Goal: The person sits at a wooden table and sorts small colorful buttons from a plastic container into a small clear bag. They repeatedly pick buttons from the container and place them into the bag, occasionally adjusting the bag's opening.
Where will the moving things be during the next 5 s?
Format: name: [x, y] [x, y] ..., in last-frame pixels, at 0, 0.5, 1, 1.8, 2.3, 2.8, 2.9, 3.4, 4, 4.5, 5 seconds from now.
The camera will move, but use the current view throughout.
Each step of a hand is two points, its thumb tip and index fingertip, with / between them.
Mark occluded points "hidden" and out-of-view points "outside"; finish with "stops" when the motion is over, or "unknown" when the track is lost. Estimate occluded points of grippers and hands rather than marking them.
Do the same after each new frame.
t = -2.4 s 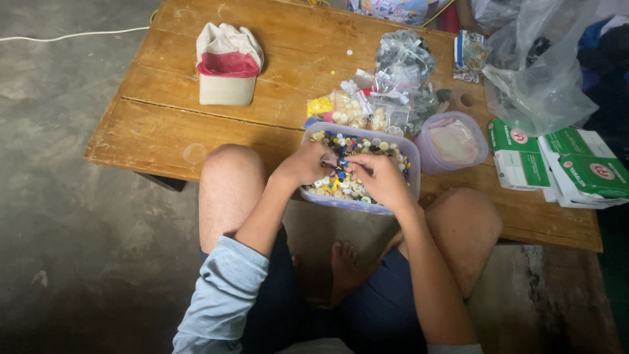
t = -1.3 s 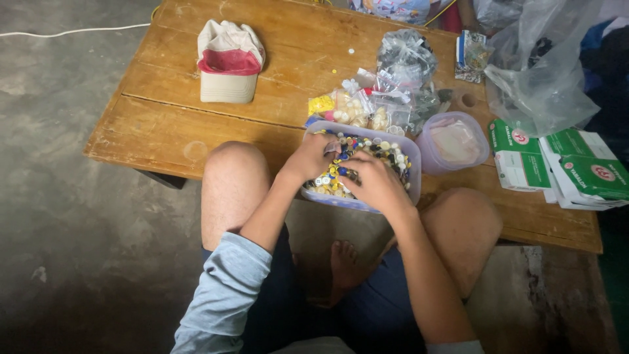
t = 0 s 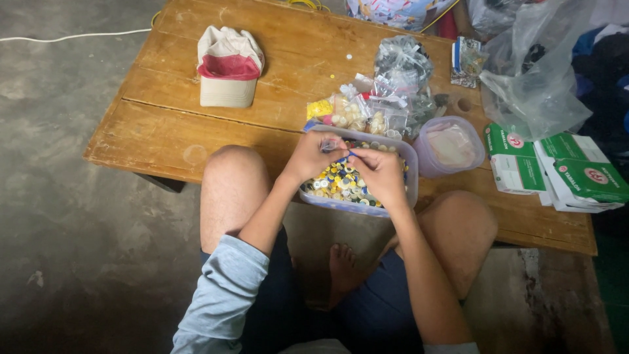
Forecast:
small clear plastic bag: [329, 146] [330, 147] [329, 146] [326, 145] [325, 143] [317, 137] [316, 137] [326, 144] [339, 156] [332, 151] [331, 150]
blue button: [350, 153] [353, 151] [353, 149] [353, 148] [350, 146] [337, 141] [336, 141] [344, 147] hidden hidden hidden
left hand: [352, 155]/[352, 147] [354, 155]/[355, 144] [353, 157]/[352, 144] [352, 148]/[355, 142] [351, 143]/[352, 135] [335, 144]/[335, 137] [333, 146]/[334, 139] [340, 150]/[344, 144] [356, 162]/[358, 156] [352, 157]/[352, 151] [353, 156]/[354, 149]
right hand: [352, 158]/[348, 149] [355, 154]/[353, 143] [354, 153]/[354, 142] [356, 151]/[358, 141] [356, 151]/[357, 142] [341, 159]/[336, 149] [340, 158]/[335, 150] [351, 152]/[345, 146] [368, 188]/[363, 183] [360, 177]/[359, 173] [363, 158]/[361, 154]

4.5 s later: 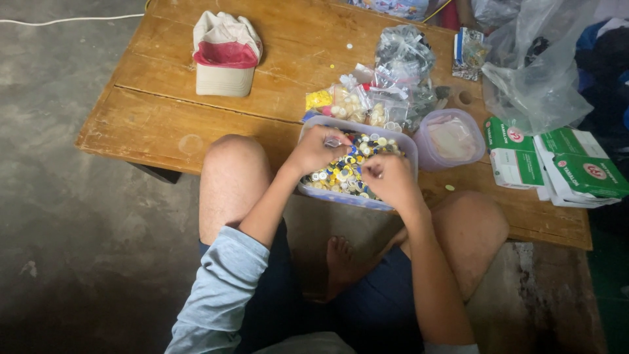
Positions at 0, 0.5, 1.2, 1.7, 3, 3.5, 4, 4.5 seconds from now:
blue button: hidden [358, 148] [358, 143] [357, 138] [359, 131] [362, 132] [357, 136] hidden
left hand: [352, 149]/[352, 143] [353, 148]/[355, 141] [357, 145]/[358, 135] [356, 140]/[358, 130] [358, 139]/[360, 126] [360, 139]/[363, 129] [358, 157]/[353, 149] [359, 169]/[347, 146]
right hand: [360, 169]/[358, 166] [363, 150]/[361, 145] [363, 148]/[363, 140] [370, 142]/[366, 131] [361, 139]/[362, 127] [362, 139]/[363, 127] [361, 142]/[363, 130] [352, 148]/[344, 141]

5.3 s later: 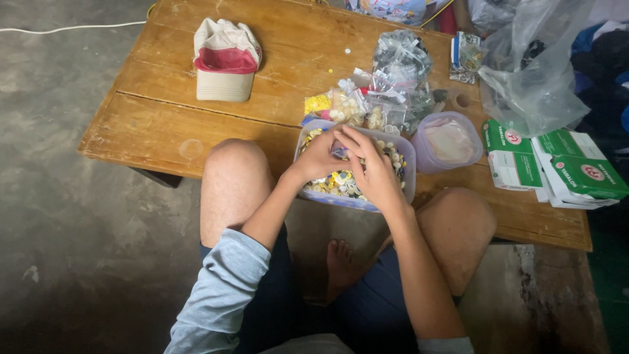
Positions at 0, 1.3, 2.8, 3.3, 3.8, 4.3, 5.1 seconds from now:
small clear plastic bag: [339, 150] [324, 141] [338, 156] [333, 141] [332, 139] [333, 139] [338, 151]
blue button: hidden hidden hidden [363, 144] [359, 142] [360, 143] [343, 151]
left hand: [367, 168]/[359, 142] [327, 114]/[333, 123] [335, 164]/[340, 159] [351, 142]/[353, 140] [352, 139]/[355, 132] [355, 144]/[359, 139] [357, 161]/[350, 157]
right hand: [351, 153]/[342, 126] [354, 174]/[352, 166] [369, 178]/[364, 172] [366, 149]/[367, 143] [362, 148]/[365, 142] [357, 150]/[363, 139] [349, 152]/[348, 145]

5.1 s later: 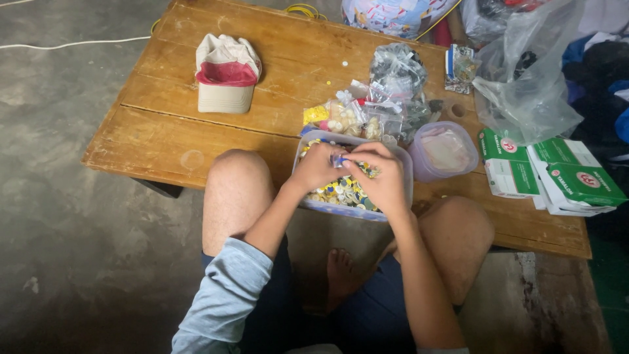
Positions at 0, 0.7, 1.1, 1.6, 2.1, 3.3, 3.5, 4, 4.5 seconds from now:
small clear plastic bag: [336, 160] [326, 139] [331, 147] [335, 162] [331, 150] hidden hidden [337, 155] [331, 150]
left hand: [355, 170]/[348, 166] [344, 136]/[337, 126] [346, 153]/[340, 147] [332, 172]/[335, 158] [344, 155]/[347, 148] [328, 160]/[330, 153] [326, 162]/[329, 160] [354, 154]/[356, 151] [354, 150]/[352, 142]
right hand: [346, 161]/[346, 154] [356, 174]/[354, 167] [351, 161]/[350, 151] [352, 166]/[351, 164] [356, 162]/[351, 156] [354, 159]/[349, 156] [353, 162]/[351, 158] [357, 154]/[356, 150] [360, 154]/[357, 146]

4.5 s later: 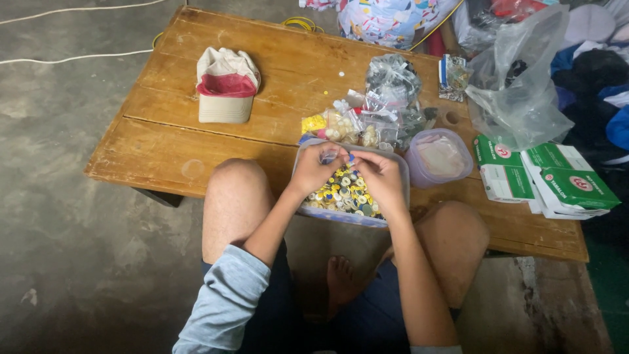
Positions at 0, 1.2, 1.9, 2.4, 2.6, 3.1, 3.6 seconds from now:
small clear plastic bag: [328, 157] [328, 165] [327, 159] [330, 161] [334, 167] [338, 162] [340, 166]
blue button: [350, 157] hidden [347, 162] [352, 154] [341, 164] [364, 170] [357, 160]
left hand: [350, 157]/[349, 150] [329, 173]/[328, 169] [346, 162]/[347, 156] [354, 167]/[346, 166] [353, 180]/[344, 175] [355, 175]/[339, 161] [353, 181]/[345, 158]
right hand: [356, 161]/[353, 153] [357, 177]/[353, 171] [349, 166]/[347, 160] [357, 161]/[354, 155] [349, 168]/[346, 162] [373, 166]/[358, 157] [361, 164]/[351, 144]

